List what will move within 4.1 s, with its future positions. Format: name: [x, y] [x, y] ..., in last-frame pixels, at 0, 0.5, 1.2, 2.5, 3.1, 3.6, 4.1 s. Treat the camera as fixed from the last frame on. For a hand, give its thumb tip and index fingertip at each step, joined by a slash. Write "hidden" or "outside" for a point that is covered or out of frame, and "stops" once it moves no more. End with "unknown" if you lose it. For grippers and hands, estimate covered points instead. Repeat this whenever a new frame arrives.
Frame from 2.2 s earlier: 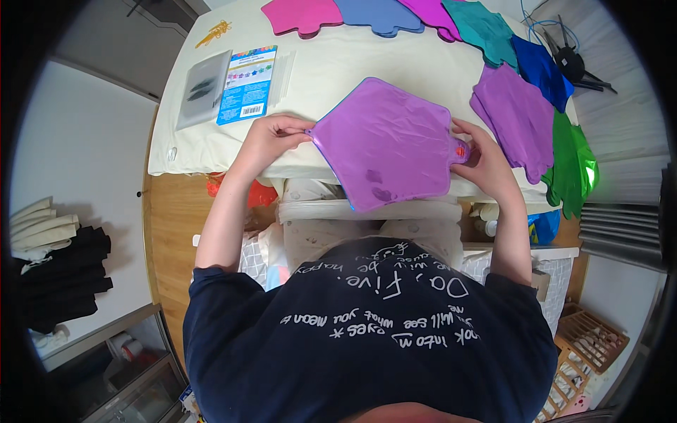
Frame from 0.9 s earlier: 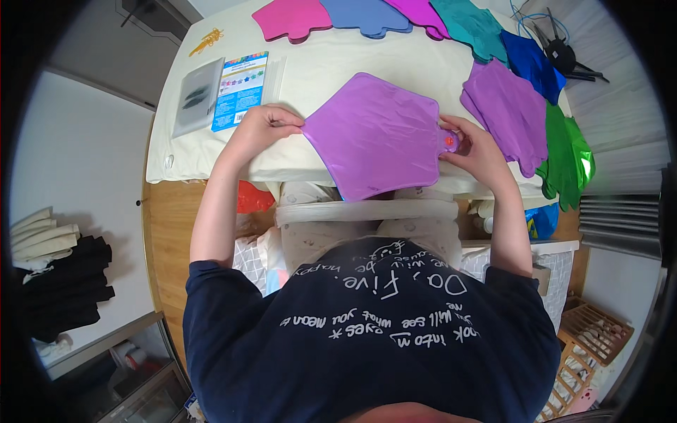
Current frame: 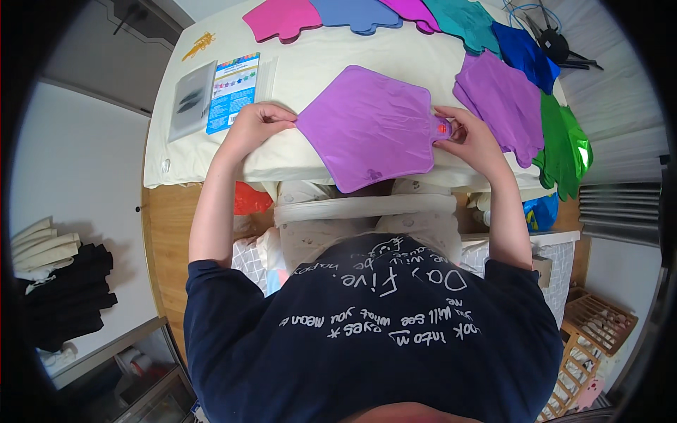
stack of purple and pink foil balloons: [368, 128] [366, 128] [367, 127] [366, 116] stops
left hand: [290, 124]/[294, 119] [281, 135]/[284, 117] [338, 183]/[347, 162] [338, 133]/[332, 137] [337, 132]/[328, 136] [354, 143]/[343, 117] [385, 180]/[389, 145]
right hand: [440, 146]/[436, 109] [459, 139]/[455, 118] [417, 148]/[414, 149] [410, 138]/[412, 135] [409, 134]/[412, 133] stops

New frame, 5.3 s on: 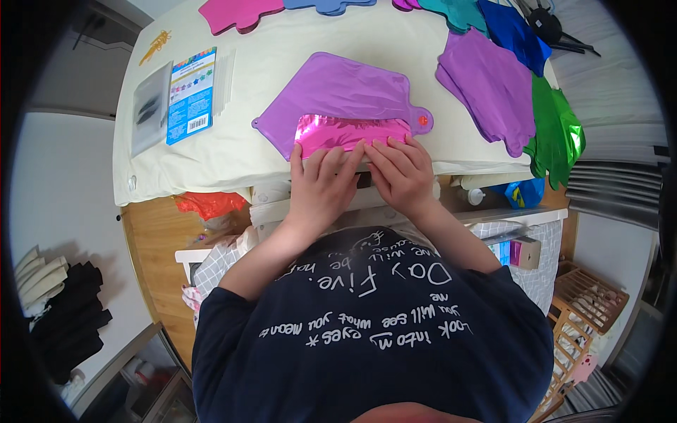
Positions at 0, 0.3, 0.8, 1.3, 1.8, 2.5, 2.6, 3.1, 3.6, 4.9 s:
left hand: [350, 177]/[361, 146] [344, 176]/[358, 149] [331, 180]/[338, 153] [323, 185]/[314, 156] [363, 192]/[354, 145] [361, 180]/[353, 142] [360, 179]/[352, 142] [369, 179]/[355, 141] [379, 182]/[358, 141] [368, 180]/[356, 145]
right hand: [373, 165]/[368, 147] [371, 165]/[366, 148] [370, 163]/[364, 147] [369, 163]/[363, 146] [367, 161]/[364, 146] [401, 158]/[393, 145] [406, 156]/[398, 143] [384, 94]/[382, 83] [329, 68]/[333, 45] [361, 141]/[346, 131]

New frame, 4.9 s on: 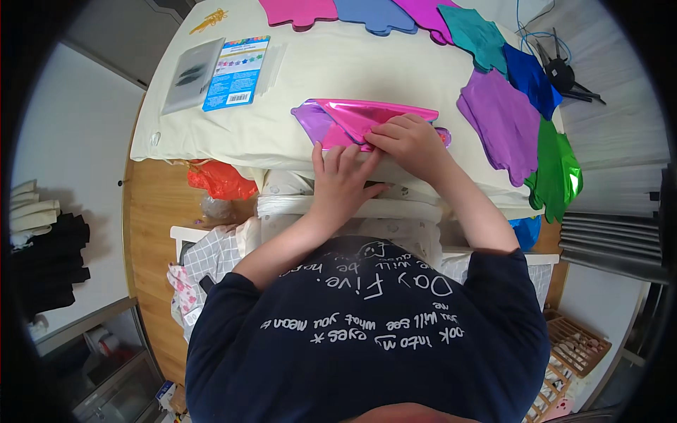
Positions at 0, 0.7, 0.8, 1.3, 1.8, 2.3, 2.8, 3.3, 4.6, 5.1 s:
left hand: [381, 186]/[379, 150] [355, 184]/[348, 148] [354, 184]/[347, 147] [354, 182]/[347, 147] [355, 183]/[351, 148] [356, 183]/[351, 147] [358, 172]/[352, 146] [359, 130]/[365, 102] [352, 133]/[358, 103] [355, 132]/[359, 100]
right hand: [384, 148]/[372, 136] [385, 147]/[371, 136] [386, 148]/[371, 137] [387, 153]/[372, 142] [388, 153]/[372, 141] [389, 152]/[372, 142] [387, 153]/[371, 143] [384, 151]/[371, 144] [363, 122]/[364, 108] [419, 125]/[437, 92]

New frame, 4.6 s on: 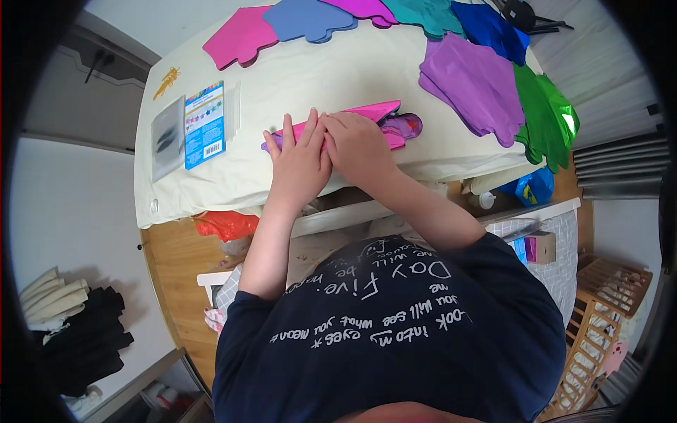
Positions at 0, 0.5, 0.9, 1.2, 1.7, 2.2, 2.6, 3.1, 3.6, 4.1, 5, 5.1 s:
stack of purple and pink foil balloons: [341, 134] [345, 133] [344, 133] [344, 134] [343, 134] [342, 134] [340, 136] [340, 134] [341, 133] [340, 134] [359, 180] [359, 181]
right hand: [329, 135]/[326, 121] [386, 117]/[392, 80] [389, 123]/[389, 80] [385, 114]/[385, 78] [407, 100]/[398, 85] [331, 135]/[321, 121] [358, 123]/[350, 112] [392, 112]/[381, 104] [396, 114]/[384, 99] [337, 179]/[330, 151] [386, 189]/[377, 185] [387, 187]/[379, 181]

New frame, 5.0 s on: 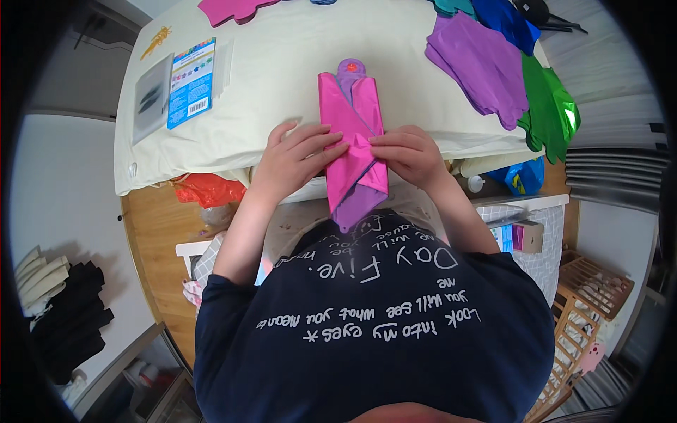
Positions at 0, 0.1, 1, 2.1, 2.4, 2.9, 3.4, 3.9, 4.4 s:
stack of purple and pink foil balloons: [354, 145] [354, 146] [351, 152] [356, 129] [355, 138] [331, 150] [328, 146] [323, 145] [330, 154]
left hand: [324, 161]/[343, 142] [326, 161]/[345, 142] [316, 165]/[324, 153] [329, 168]/[326, 159] [328, 174]/[320, 161] [305, 147]/[330, 141] [295, 140]/[326, 138] [293, 145]/[317, 138] [299, 148]/[327, 143]
right hand: [381, 157]/[374, 152] [383, 155]/[376, 148] [378, 167]/[372, 159] [379, 154]/[375, 155] [377, 157]/[373, 160] [367, 178]/[368, 167] [371, 169]/[377, 156] [362, 171]/[366, 166] [359, 162]/[358, 145]

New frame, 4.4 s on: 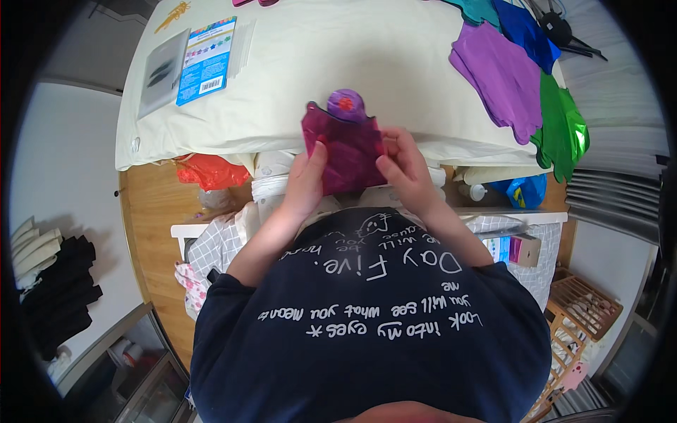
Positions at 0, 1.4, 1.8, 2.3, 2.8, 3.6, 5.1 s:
stack of purple and pink foil balloons: [345, 148] [355, 147] [351, 150] [374, 126] [370, 135] [330, 131] [312, 142]
left hand: [314, 138]/[342, 137] [320, 135]/[327, 111] [306, 122]/[340, 116] [356, 154]/[365, 151] [364, 172]/[367, 158] [276, 112]/[326, 98] [246, 153]/[277, 107]
right hand: [374, 160]/[374, 142] [390, 127]/[383, 141] [382, 127]/[375, 138] [408, 108]/[403, 115] [403, 113]/[398, 121] [373, 154]/[367, 136] [375, 159]/[380, 144]

